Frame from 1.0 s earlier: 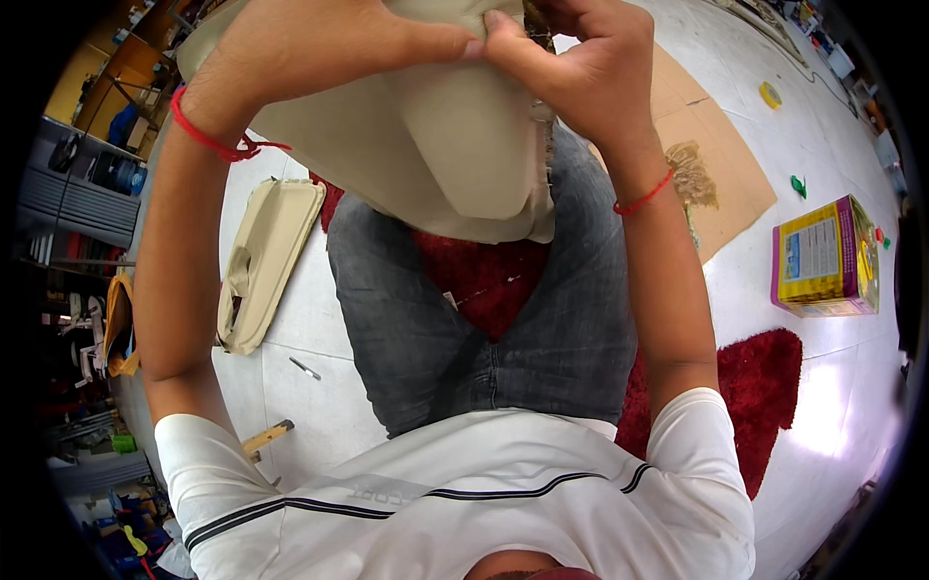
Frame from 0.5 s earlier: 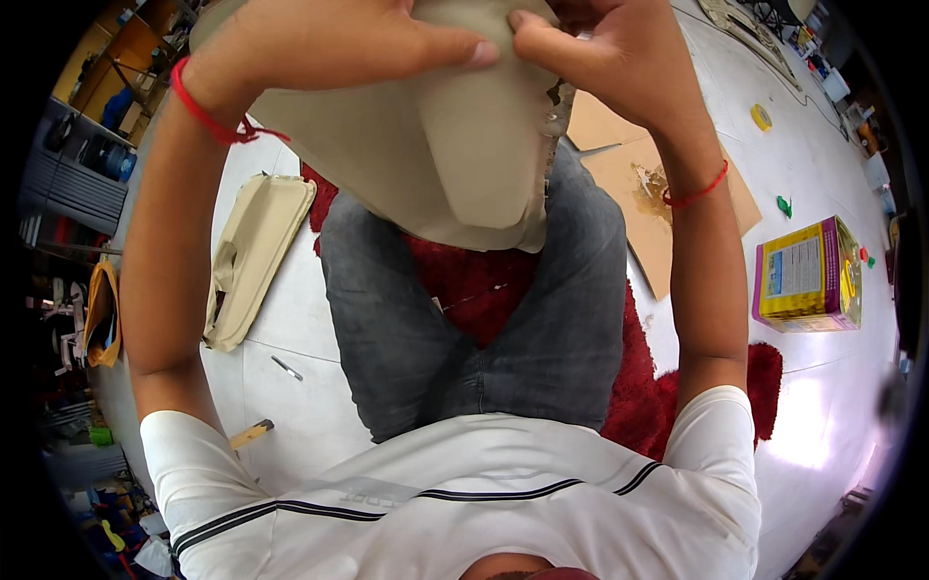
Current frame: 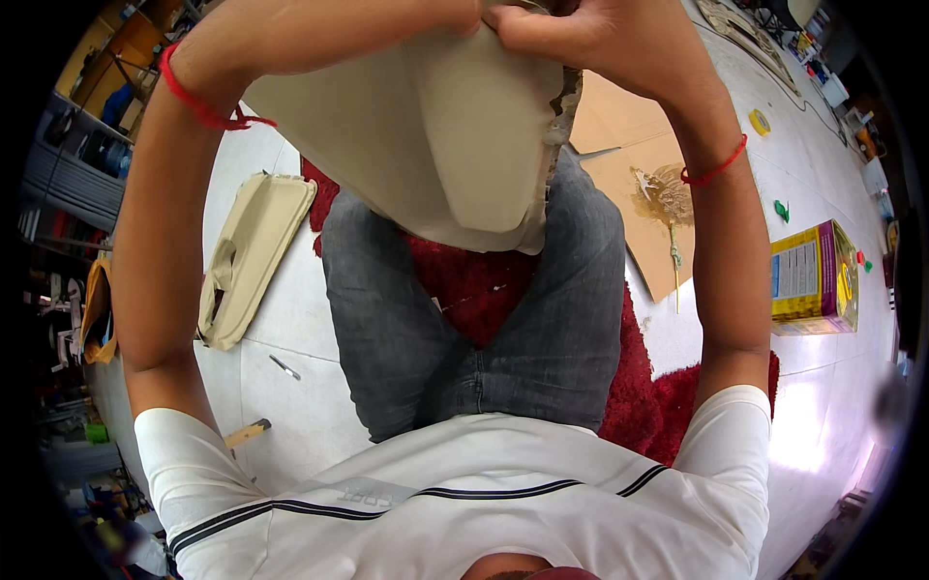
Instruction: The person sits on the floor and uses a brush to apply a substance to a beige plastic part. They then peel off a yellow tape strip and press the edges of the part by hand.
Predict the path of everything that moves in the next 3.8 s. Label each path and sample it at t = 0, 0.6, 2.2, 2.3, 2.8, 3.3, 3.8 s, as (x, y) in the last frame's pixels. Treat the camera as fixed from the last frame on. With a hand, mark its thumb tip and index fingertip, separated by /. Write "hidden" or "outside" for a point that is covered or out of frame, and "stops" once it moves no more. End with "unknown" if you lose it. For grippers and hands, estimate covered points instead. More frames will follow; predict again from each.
beige plastic trim panel: (424, 113) (441, 115) (450, 74) (441, 71) (295, 98) (171, 240) (159, 286)
left hand: (491, 42)/(472, 6) (506, 49)/(488, 2) (533, 11)/outside (526, 8)/outside (297, 20)/outside (157, 217)/(169, 197) (151, 282)/(156, 273)
right hand: (530, 23)/(539, 17) (553, 36)/(554, 39) (569, 13)/(569, 22) (564, 5)/(565, 15) (420, 6)/outside (169, 214)/(176, 207) (157, 277)/(159, 278)

